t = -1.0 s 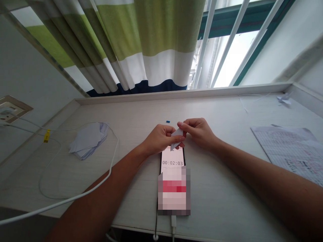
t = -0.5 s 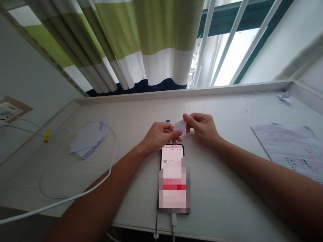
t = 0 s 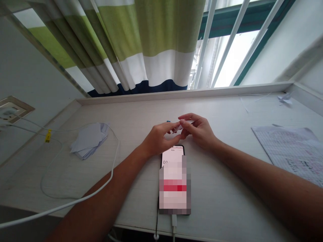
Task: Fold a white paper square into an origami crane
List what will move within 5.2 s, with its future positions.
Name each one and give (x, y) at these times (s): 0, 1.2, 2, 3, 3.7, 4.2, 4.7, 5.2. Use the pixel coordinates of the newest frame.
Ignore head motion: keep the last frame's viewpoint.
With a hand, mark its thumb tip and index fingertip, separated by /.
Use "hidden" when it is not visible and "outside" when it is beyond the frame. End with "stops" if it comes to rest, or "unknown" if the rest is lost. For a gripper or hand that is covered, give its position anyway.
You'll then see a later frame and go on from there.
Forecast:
folded white origami paper: (178, 127) (173, 125) (172, 122) (175, 125) (175, 121) (176, 122) (174, 124) (174, 120)
left hand: (179, 134)/(184, 125) (175, 119)/(175, 125) (173, 122)/(175, 121) (173, 124)/(178, 122) (177, 127)/(177, 114) (177, 125)/(177, 116) (178, 126)/(174, 119) (181, 127)/(172, 116)
right hand: (180, 121)/(179, 119) (178, 128)/(176, 128) (178, 130)/(172, 129) (178, 138)/(173, 138) (180, 123)/(186, 119) (178, 126)/(183, 122) (177, 126)/(182, 123) (179, 128)/(180, 126)

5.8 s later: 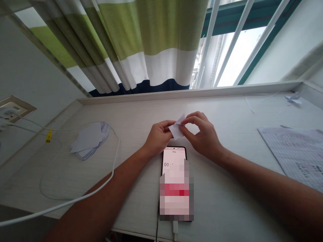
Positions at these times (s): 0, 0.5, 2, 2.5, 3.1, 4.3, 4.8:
folded white origami paper: (177, 128) (176, 127) (174, 122) (177, 124) (178, 125) (179, 131) (181, 135)
left hand: (184, 132)/(181, 124) (184, 130)/(183, 127) (180, 126)/(176, 118) (183, 126)/(181, 124) (182, 127)/(178, 122) (179, 128)/(173, 132) (181, 126)/(183, 122)
right hand: (182, 125)/(181, 125) (180, 130)/(177, 131) (179, 130)/(178, 125) (182, 128)/(182, 127) (182, 126)/(182, 126) (179, 125)/(185, 129) (178, 126)/(186, 127)

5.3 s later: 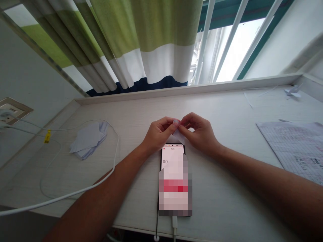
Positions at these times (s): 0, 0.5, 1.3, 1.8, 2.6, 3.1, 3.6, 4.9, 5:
folded white origami paper: (177, 130) (175, 130) (171, 122) (179, 117) (179, 116) (180, 118) (180, 118) (174, 124) (174, 124)
left hand: (178, 123)/(181, 123) (174, 125)/(175, 123) (167, 120)/(165, 119) (171, 124)/(174, 120) (173, 122)/(174, 115) (174, 123)/(175, 123) (174, 124)/(174, 119) (169, 125)/(165, 128) (168, 124)/(166, 127)
right hand: (176, 125)/(182, 126) (178, 127)/(177, 126) (172, 137)/(168, 129) (182, 118)/(185, 117) (186, 112)/(187, 111) (188, 110)/(188, 112) (187, 110)/(188, 112) (180, 122)/(178, 122) (180, 122)/(178, 122)

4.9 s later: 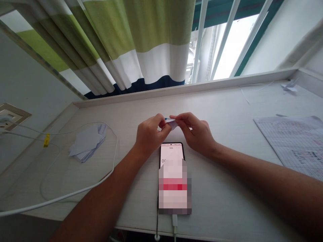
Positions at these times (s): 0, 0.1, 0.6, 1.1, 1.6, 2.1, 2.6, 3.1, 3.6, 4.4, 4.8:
folded white origami paper: (171, 123) (171, 123) (176, 122) (175, 120) (176, 122) (176, 125) (175, 124) (175, 126) (178, 124) (180, 120) (179, 121)
left hand: (166, 124)/(163, 127) (166, 124)/(163, 126) (172, 123)/(171, 122) (173, 122)/(168, 121) (175, 124)/(170, 124) (174, 122)/(172, 122) (175, 122)/(172, 123) (174, 121)/(173, 123) (177, 122)/(174, 126) (178, 124)/(173, 127) (180, 125)/(172, 120)
right hand: (177, 121)/(175, 120) (177, 121)/(175, 121) (179, 114)/(180, 116) (181, 111)/(182, 113) (174, 118)/(175, 118) (175, 118)/(175, 120) (173, 120)/(173, 120) (173, 121)/(173, 122) (175, 117)/(176, 120) (181, 111)/(181, 117) (179, 114)/(180, 118)

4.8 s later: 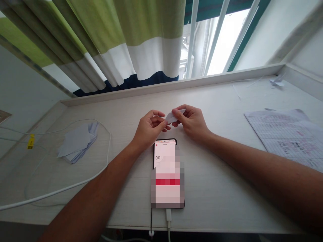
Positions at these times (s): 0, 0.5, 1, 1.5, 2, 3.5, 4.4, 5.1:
folded white origami paper: (172, 117) (169, 114) (169, 115) (165, 119) (163, 120) (168, 124) stops
left hand: (173, 121)/(165, 116) (169, 117)/(167, 121) (170, 117)/(167, 123) (171, 118)/(168, 122) (169, 116)/(166, 123) (163, 123)/(165, 122) (165, 125)/(166, 126) (165, 124)/(167, 126)
right hand: (171, 109)/(173, 114) (165, 117)/(168, 122) (170, 109)/(172, 124) (164, 123)/(171, 130) (162, 124)/(169, 131) (173, 120)/(173, 118) (169, 122)/(170, 126) (168, 124)/(167, 127)

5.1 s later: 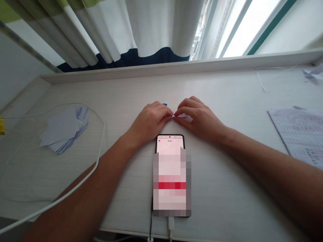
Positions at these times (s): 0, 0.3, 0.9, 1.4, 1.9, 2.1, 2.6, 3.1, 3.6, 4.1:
folded white origami paper: (176, 117) (175, 118) (174, 120) (175, 121) (173, 118) (173, 119) (173, 118) (173, 118) (170, 113) (174, 117)
left hand: (171, 116)/(173, 119) (173, 117)/(175, 118) (172, 117)/(175, 119) (173, 122)/(174, 123) (170, 117)/(170, 121) (172, 120)/(171, 121) (171, 118)/(171, 115) (170, 117)/(168, 115) (170, 118)/(173, 119) (175, 122)/(174, 117)

